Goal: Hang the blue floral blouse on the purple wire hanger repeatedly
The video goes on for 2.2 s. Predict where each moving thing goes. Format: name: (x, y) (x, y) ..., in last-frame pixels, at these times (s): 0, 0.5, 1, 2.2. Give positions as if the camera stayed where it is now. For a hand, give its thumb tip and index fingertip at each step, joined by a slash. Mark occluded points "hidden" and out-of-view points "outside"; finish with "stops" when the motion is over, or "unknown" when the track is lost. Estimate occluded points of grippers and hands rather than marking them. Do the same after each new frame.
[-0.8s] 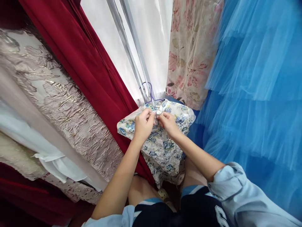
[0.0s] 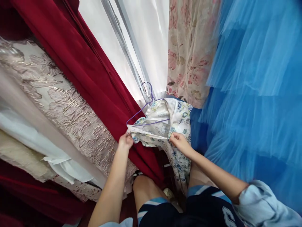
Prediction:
blue floral blouse: (170, 134) (177, 137) (177, 145) (156, 152)
right hand: (170, 139)/(173, 143) (170, 133)/(163, 136) (173, 130)/(169, 134) (168, 126)/(167, 129)

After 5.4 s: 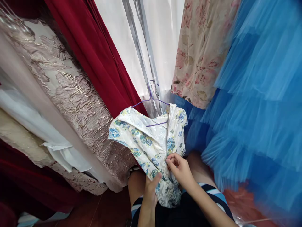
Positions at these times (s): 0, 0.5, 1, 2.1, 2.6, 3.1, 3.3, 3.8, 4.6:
blue floral blouse: (155, 151) (155, 146) (156, 141) (165, 137) (160, 135) (161, 140) (170, 154) (170, 168) (169, 156)
left hand: (158, 169)/(158, 160) (167, 166)/(161, 159) (164, 167)/(158, 158) (159, 108)/(160, 108) (136, 109)/(135, 110) (128, 130)/(127, 134) (150, 134)/(149, 137) (162, 147)/(167, 152) (139, 165)/(140, 162)
right hand: (167, 160)/(168, 161) (169, 148)/(168, 148) (159, 102)/(158, 101) (164, 108)/(164, 109) (164, 128)/(164, 130) (166, 143)/(166, 143) (163, 149)/(162, 144) (174, 144)/(165, 143) (177, 122)/(171, 114)

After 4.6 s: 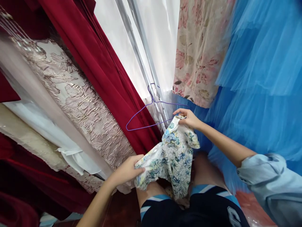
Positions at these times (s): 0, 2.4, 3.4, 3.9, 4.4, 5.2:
blue floral blouse: (174, 158) (165, 129) (160, 146) (167, 148) (166, 145) (170, 138)
purple wire hanger: (156, 110) (144, 101) hidden (162, 107) stops
left hand: (144, 167)/(145, 164) (138, 121)/(140, 121) unknown

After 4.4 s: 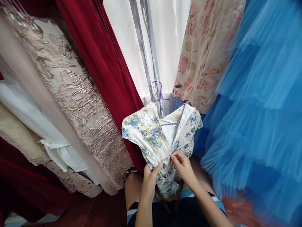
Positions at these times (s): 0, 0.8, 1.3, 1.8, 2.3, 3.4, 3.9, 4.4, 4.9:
blue floral blouse: (161, 146) (166, 140) stops
left hand: (162, 162)/(158, 156) (157, 179)/(155, 186) (165, 186)/(162, 191) (166, 193)/(163, 196) (160, 190)/(160, 195) (147, 177)/(151, 191) (153, 182)/(157, 194) (174, 165)/(172, 161) (171, 165)/(172, 165)
right hand: (171, 155)/(172, 161) (175, 160)/(176, 166) (175, 160)/(177, 166) (176, 162)/(177, 167) (176, 162)/(177, 168) (176, 162)/(177, 169) (175, 164)/(176, 169) (176, 165)/(177, 171) (167, 131)/(167, 134)

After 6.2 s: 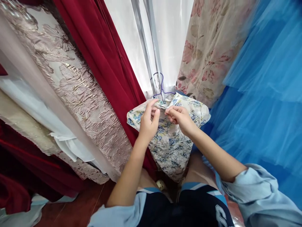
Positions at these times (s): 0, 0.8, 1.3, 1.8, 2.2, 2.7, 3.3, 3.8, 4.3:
blue floral blouse: (169, 136) (172, 135) (180, 137) (184, 146) (177, 158) (165, 149) (165, 145) (164, 144) (166, 148)
purple wire hanger: (163, 94) (163, 94) (163, 94) (163, 94) (163, 94) (163, 94) (163, 94) (165, 102) (165, 103)
right hand: (167, 111)/(167, 115) (169, 147)/(172, 149) (176, 121)/(166, 127) (181, 138)/(181, 138) (181, 133)/(175, 129) (182, 112)/(181, 113) (181, 117)/(180, 118) (182, 120)/(183, 122) (191, 122)/(185, 113)

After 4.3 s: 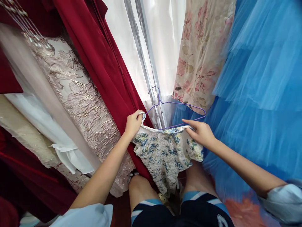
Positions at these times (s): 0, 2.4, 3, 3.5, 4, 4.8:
blue floral blouse: (166, 154) (152, 154) (151, 152) (154, 151) (158, 147) (159, 141)
purple wire hanger: (163, 112) hidden (149, 111) stops
right hand: (188, 128)/(182, 120) (172, 155)/(170, 150) (161, 163)/(163, 163) (161, 164)/(165, 170) (169, 171)/(172, 174) (162, 113)/(162, 116)

